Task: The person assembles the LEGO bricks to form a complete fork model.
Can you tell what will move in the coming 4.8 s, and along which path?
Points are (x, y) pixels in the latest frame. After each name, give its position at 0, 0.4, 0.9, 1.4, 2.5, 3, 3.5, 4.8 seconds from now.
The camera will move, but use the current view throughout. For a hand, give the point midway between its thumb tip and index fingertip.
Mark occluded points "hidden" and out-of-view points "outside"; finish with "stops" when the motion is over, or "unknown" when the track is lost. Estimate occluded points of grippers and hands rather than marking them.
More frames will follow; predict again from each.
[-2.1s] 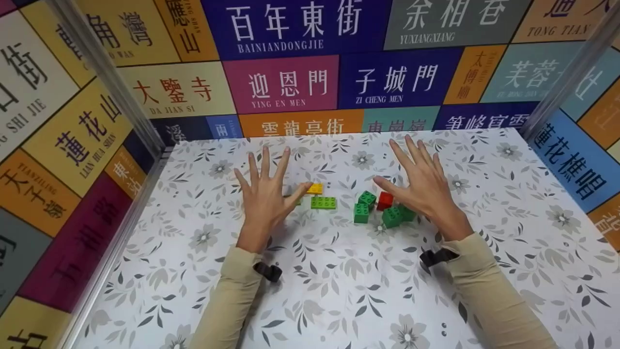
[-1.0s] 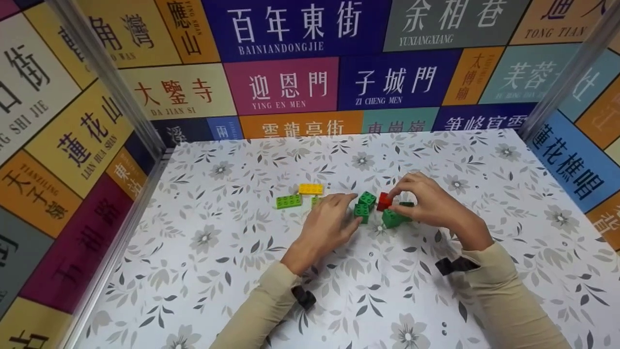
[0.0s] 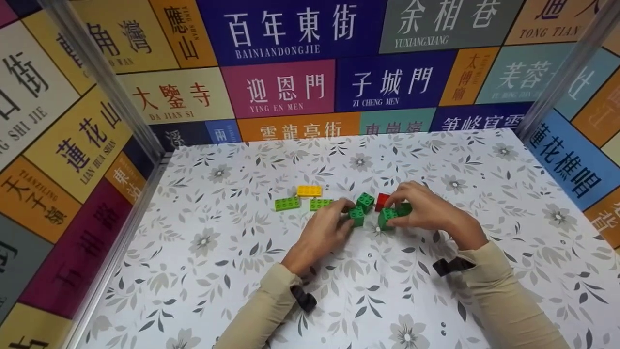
dark green square brick: (356, 217) (350, 213) (343, 220) (345, 226) stops
dark green square brick: (387, 218) (368, 204) (364, 208) (353, 212) (346, 215) stops
left hand: (360, 209) (355, 206) (348, 214) (349, 220) stops
right hand: (392, 214) (384, 204) (366, 205) (356, 208) (348, 211) stops

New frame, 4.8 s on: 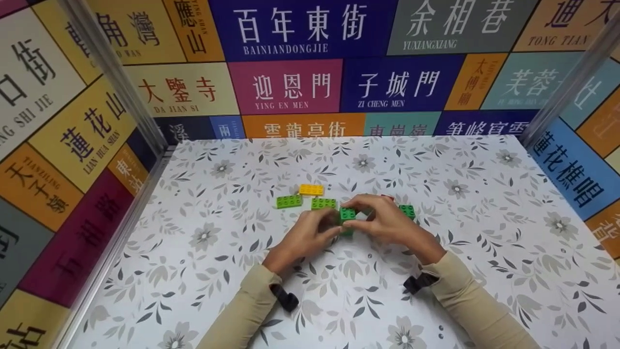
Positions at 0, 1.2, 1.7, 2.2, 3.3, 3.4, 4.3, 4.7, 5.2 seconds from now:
dark green square brick: (347, 229) (348, 215) (346, 194) (347, 187) stops
dark green square brick: (348, 215) (351, 200) (349, 181) (349, 175) stops
left hand: (350, 221) (336, 206) (306, 194) (298, 197) stops
right hand: (349, 214) (356, 198) (352, 178) (352, 172) (337, 189) (335, 193) (331, 202) (332, 207) (332, 202)

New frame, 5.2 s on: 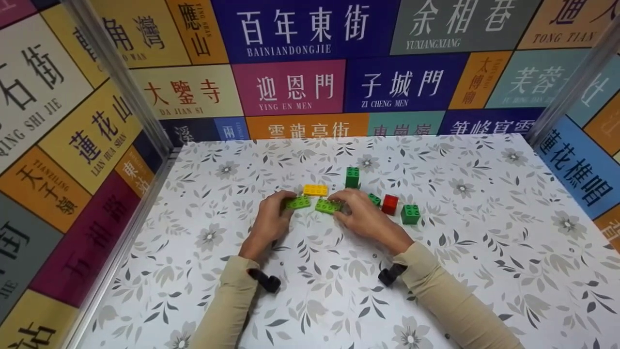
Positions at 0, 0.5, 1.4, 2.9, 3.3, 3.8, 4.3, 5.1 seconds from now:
lime green flat plate: (298, 203) (308, 204) (327, 226) (330, 230) stops
lime green flat plate: (327, 207) (333, 206) (352, 227) (356, 230) stops
left hand: (301, 196) (311, 199) (329, 221) (333, 227) stops
right hand: (337, 202) (345, 207) (366, 227) (369, 230) (374, 215) (399, 197) (414, 204) (413, 207)

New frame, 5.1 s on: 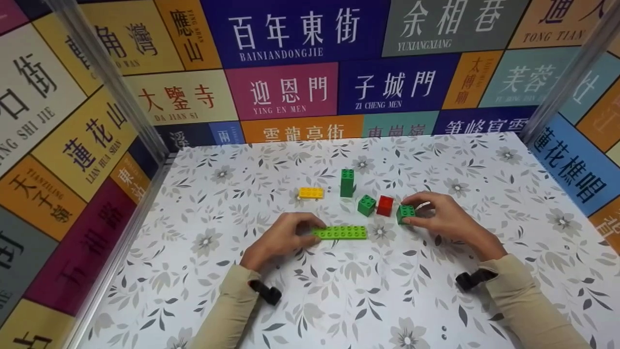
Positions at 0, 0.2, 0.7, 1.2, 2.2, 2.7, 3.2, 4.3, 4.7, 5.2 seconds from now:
dark green square brick: (406, 214) (405, 213) (398, 212) (388, 215) (366, 226) (362, 227) stops
right hand: (408, 208) (408, 207) (401, 206) (390, 210) (369, 221) (364, 222) (364, 220) (362, 222) (361, 223) (371, 212)

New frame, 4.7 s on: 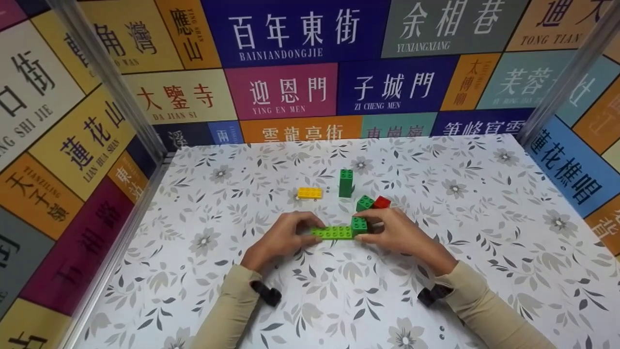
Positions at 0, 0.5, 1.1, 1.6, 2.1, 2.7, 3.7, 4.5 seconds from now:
red square brick: (382, 204) (381, 204) (380, 205) (380, 205) (380, 205) (384, 200) (369, 196) (347, 211)
right hand: (360, 223) (369, 212) (387, 198) (389, 199) (389, 201) (391, 197) (376, 190) (354, 205)

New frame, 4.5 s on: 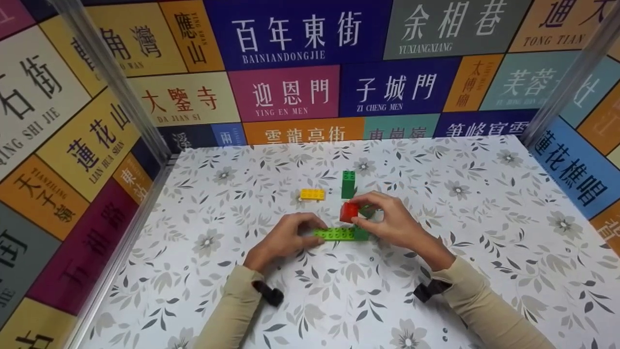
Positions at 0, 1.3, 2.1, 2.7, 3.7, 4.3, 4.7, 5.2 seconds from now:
red square brick: (349, 212) (341, 227) stops
right hand: (357, 207) (348, 221) (346, 221) (347, 223) (346, 224) (352, 206) (366, 196) (371, 200)

